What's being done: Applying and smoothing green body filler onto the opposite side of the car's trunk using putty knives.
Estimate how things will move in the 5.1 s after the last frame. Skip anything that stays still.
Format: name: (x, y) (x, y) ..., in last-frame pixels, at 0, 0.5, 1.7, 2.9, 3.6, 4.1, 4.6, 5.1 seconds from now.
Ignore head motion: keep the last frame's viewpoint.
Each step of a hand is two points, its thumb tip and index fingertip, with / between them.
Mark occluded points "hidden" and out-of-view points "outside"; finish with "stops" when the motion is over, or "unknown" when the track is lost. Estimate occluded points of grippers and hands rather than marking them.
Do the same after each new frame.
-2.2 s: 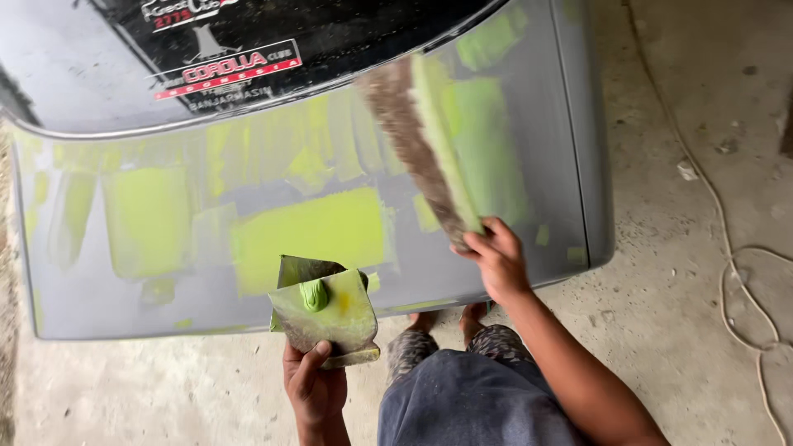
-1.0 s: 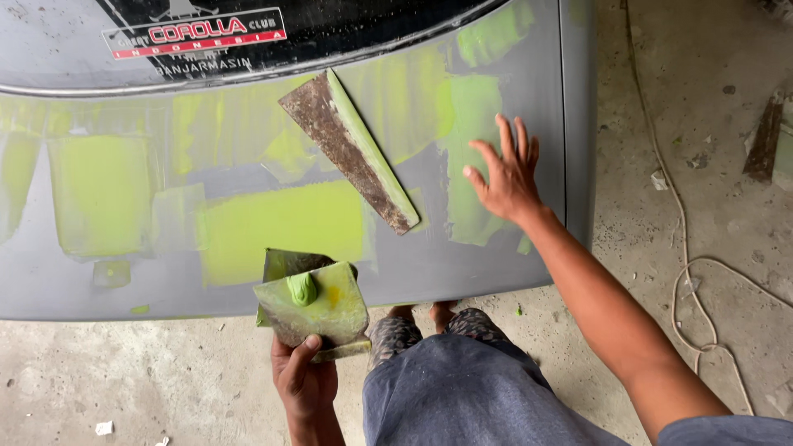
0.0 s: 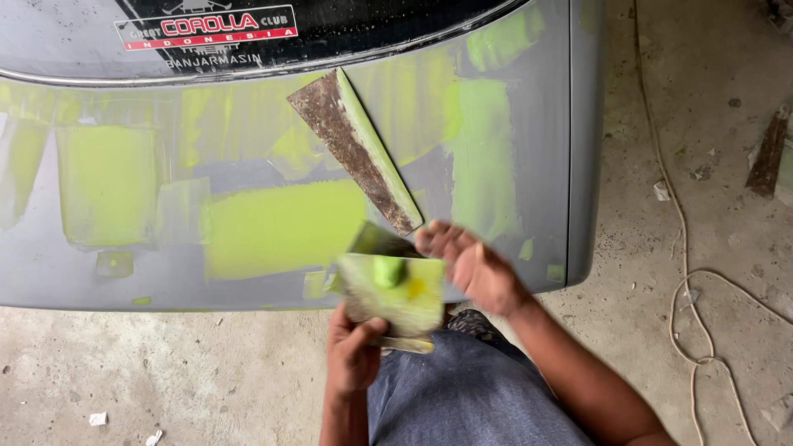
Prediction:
square putty knife with yellow stain: (393, 297) (427, 266) (340, 196) (333, 206) (381, 223) (343, 206) (337, 210) (354, 212)
square putty knife with thick crusted handle: (383, 242) (550, 223) (508, 117) (468, 199) (465, 237) (469, 164) (480, 108) (490, 210)
left hand: (380, 323)/(375, 300) (412, 290)/(410, 281) (340, 222)/(338, 205) (331, 228)/(330, 218) (386, 249)/(388, 226) (347, 237)/(347, 211) (331, 236)/(333, 219) (349, 237)/(350, 227)
right hand: (478, 243)/(438, 228) (622, 250)/(550, 178) (503, 142)/(500, 100) (460, 230)/(443, 195) (462, 268)/(446, 232) (470, 181)/(448, 153) (474, 129)/(462, 101) (482, 240)/(466, 207)

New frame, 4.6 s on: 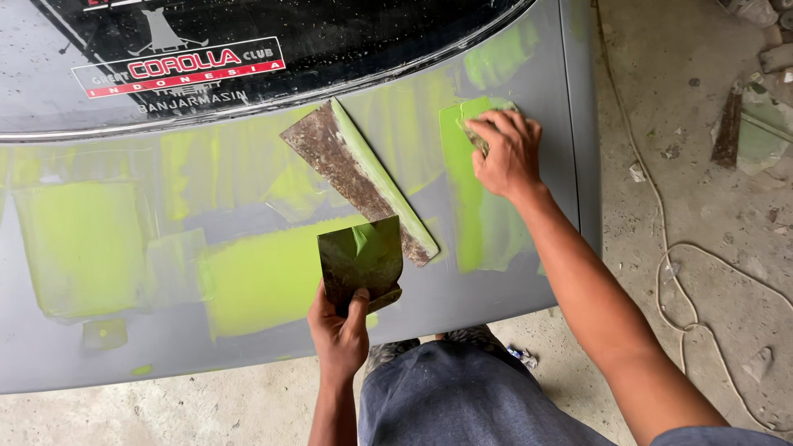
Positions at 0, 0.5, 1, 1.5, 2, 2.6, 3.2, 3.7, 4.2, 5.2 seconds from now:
square putty knife with yellow stain: (361, 261) (381, 263) (444, 275) (398, 254) (397, 254) (432, 260) (471, 279) (413, 266) (417, 251) (384, 276)
square putty knife with thick crusted handle: (487, 130) (508, 233) (515, 263) (520, 168) (514, 125) (527, 246) (512, 271) (528, 111) (530, 205) (512, 136)
left hand: (359, 290)/(358, 270) (379, 290)/(380, 280) (450, 302)/(455, 277) (403, 285)/(402, 259) (396, 282)/(393, 260) (427, 285)/(432, 270) (466, 309)/(474, 281) (412, 295)/(412, 275) (417, 277)/(418, 264) (385, 305)/(381, 290)
right hand: (482, 152)/(467, 124) (501, 263)/(483, 233) (511, 296)/(495, 264) (517, 191)/(497, 164) (506, 150)/(494, 120) (521, 275)/(506, 244) (511, 304)/(483, 278) (520, 135)/(508, 105) (528, 234)/(511, 205) (503, 159)/(491, 135)

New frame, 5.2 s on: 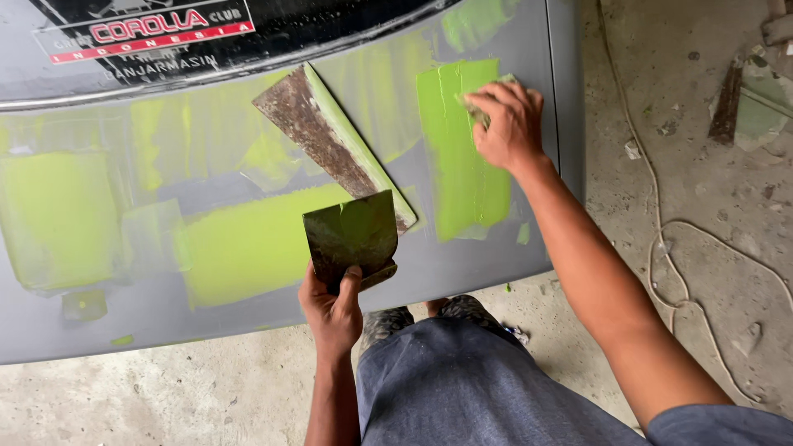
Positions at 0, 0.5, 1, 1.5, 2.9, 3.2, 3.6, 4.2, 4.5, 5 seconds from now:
square putty knife with yellow stain: (352, 238) (370, 220) (336, 237) (343, 221) (307, 221) (323, 225) (338, 229) (357, 237) (348, 234) (366, 248)
square putty knife with thick crusted handle: (489, 100) (500, 247) (463, 78) (476, 151) (445, 130) (451, 193) (465, 249) (505, 243) (488, 245) (512, 252)
left hand: (353, 266)/(349, 251) (370, 246)/(370, 235) (337, 264)/(337, 250) (343, 246)/(341, 231) (307, 246)/(307, 236) (321, 249)/(321, 237) (336, 255)/(336, 245) (353, 263)/(354, 253) (346, 265)/(346, 254) (363, 272)/(363, 261)
right hand: (482, 125)/(469, 100) (495, 277)/(479, 245) (458, 106)/(445, 74) (467, 180)/(451, 153) (438, 160)/(424, 131) (445, 222)/(431, 192) (459, 280)/(444, 248) (502, 272)/(485, 242) (485, 276)/(471, 246) (503, 278)/(487, 251)

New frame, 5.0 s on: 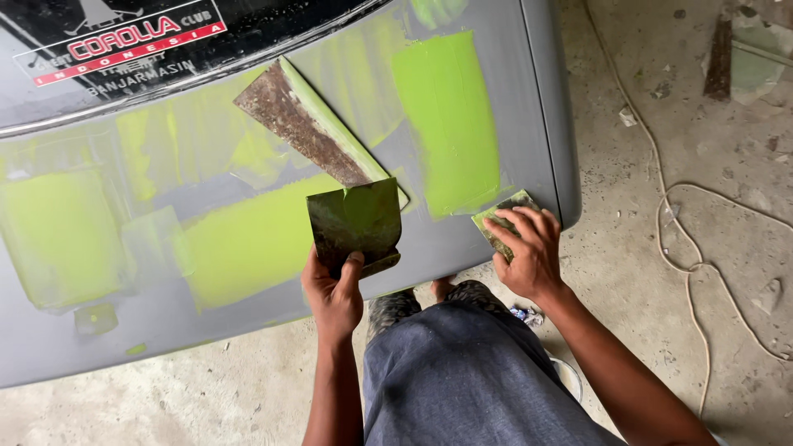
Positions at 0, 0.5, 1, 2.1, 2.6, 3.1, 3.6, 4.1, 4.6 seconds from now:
square putty knife with yellow stain: (354, 227) (356, 231) (443, 261) (416, 241) (421, 246) (406, 245) (412, 244) (438, 255) (432, 281)
square putty knife with thick crusted handle: (506, 221) (484, 218) (532, 219) (490, 213) (514, 212) (492, 199) (465, 179) (537, 168) (448, 224)
left hand: (355, 251)/(353, 239) (357, 258)/(355, 244) (423, 278)/(419, 250) (398, 262)/(388, 238) (401, 269)/(390, 251) (387, 270)/(379, 259) (415, 276)/(383, 237) (407, 271)/(396, 236) (435, 283)/(441, 283)
right hand: (500, 248)/(480, 222) (481, 250)/(461, 222) (564, 244)/(543, 212) (475, 259)/(486, 260) (563, 221)/(538, 190) (520, 208)/(483, 190) (476, 181)/(477, 173) (531, 161)/(531, 148) (450, 236)/(447, 224)

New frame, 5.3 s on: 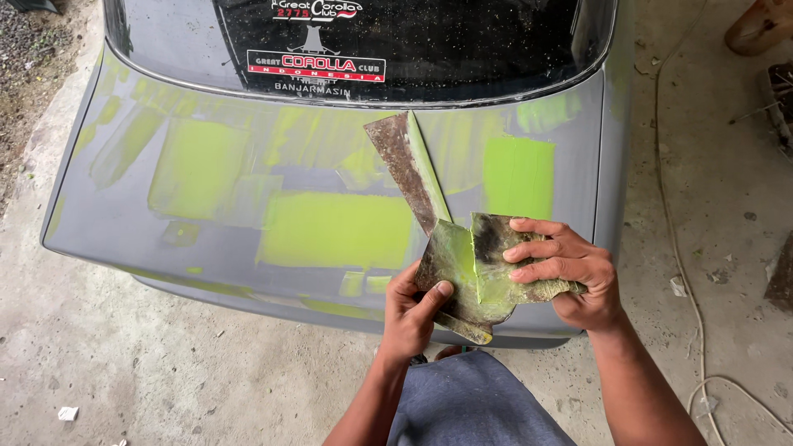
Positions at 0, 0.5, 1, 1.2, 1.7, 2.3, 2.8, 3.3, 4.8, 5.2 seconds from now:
long rusty metal spreader blade: (409, 170) (409, 170) (409, 170) (409, 170) (409, 170) (409, 170) (412, 178) (395, 179) (530, 159) (531, 158)
square putty knife with yellow stain: (458, 279) (468, 290) (440, 279) (440, 283) (430, 270) (291, 215) (302, 150) stops
square putty knife with thick crusted handle: (518, 259) (543, 249) (530, 262) (545, 206) (523, 254) (319, 158) (326, 167) stops
left hand: (447, 283)/(446, 283) (439, 299)/(440, 296) (413, 291)/(424, 275) (414, 292)/(421, 280) (406, 276)/(402, 266) (284, 234)/(278, 224) (290, 160)/(274, 154) (384, 176)/(390, 182) (517, 163)/(521, 142) (511, 165)/(503, 135)
right hand: (542, 286)/(512, 283) (556, 254)/(536, 253) (529, 248)/(568, 258) (557, 213)/(560, 220) (514, 257)/(504, 250) (346, 162)/(358, 153) (411, 197)/(438, 172) (408, 179)/(406, 177) (579, 191)/(562, 154) (577, 185)/(558, 153)

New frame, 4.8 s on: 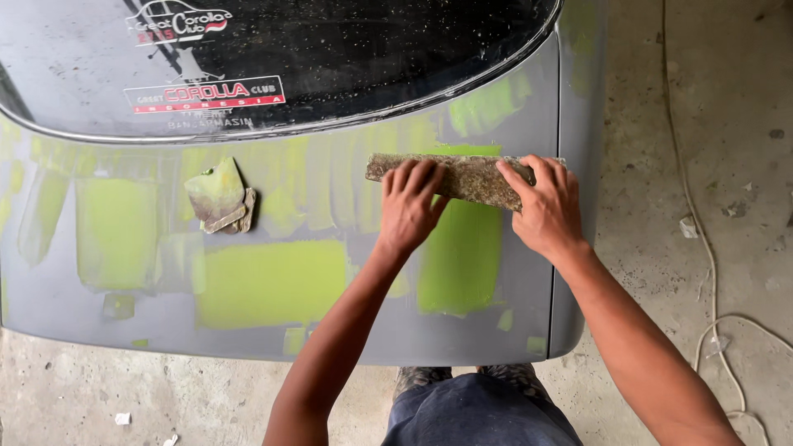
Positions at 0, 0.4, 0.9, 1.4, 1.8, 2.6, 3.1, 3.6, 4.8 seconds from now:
long rusty metal spreader blade: (466, 178) (470, 172) (469, 166) (469, 163) (469, 186) (469, 271) (470, 326) (467, 210) (463, 189)
left hand: (447, 192)/(445, 170) (442, 191)/(427, 159) (445, 181)/(427, 152) (447, 178)/(426, 152) (448, 201)/(427, 176) (446, 290)/(425, 262) (448, 347)/(427, 321) (442, 233)/(421, 207) (441, 204)/(427, 178)
right hand: (528, 209)/(503, 169) (528, 198)/(500, 164) (528, 187)/(499, 157) (531, 187)/(503, 158) (534, 209)/(504, 179) (533, 296)/(504, 262) (539, 350)/(506, 323) (532, 235)/(503, 206) (527, 211)/(498, 183)

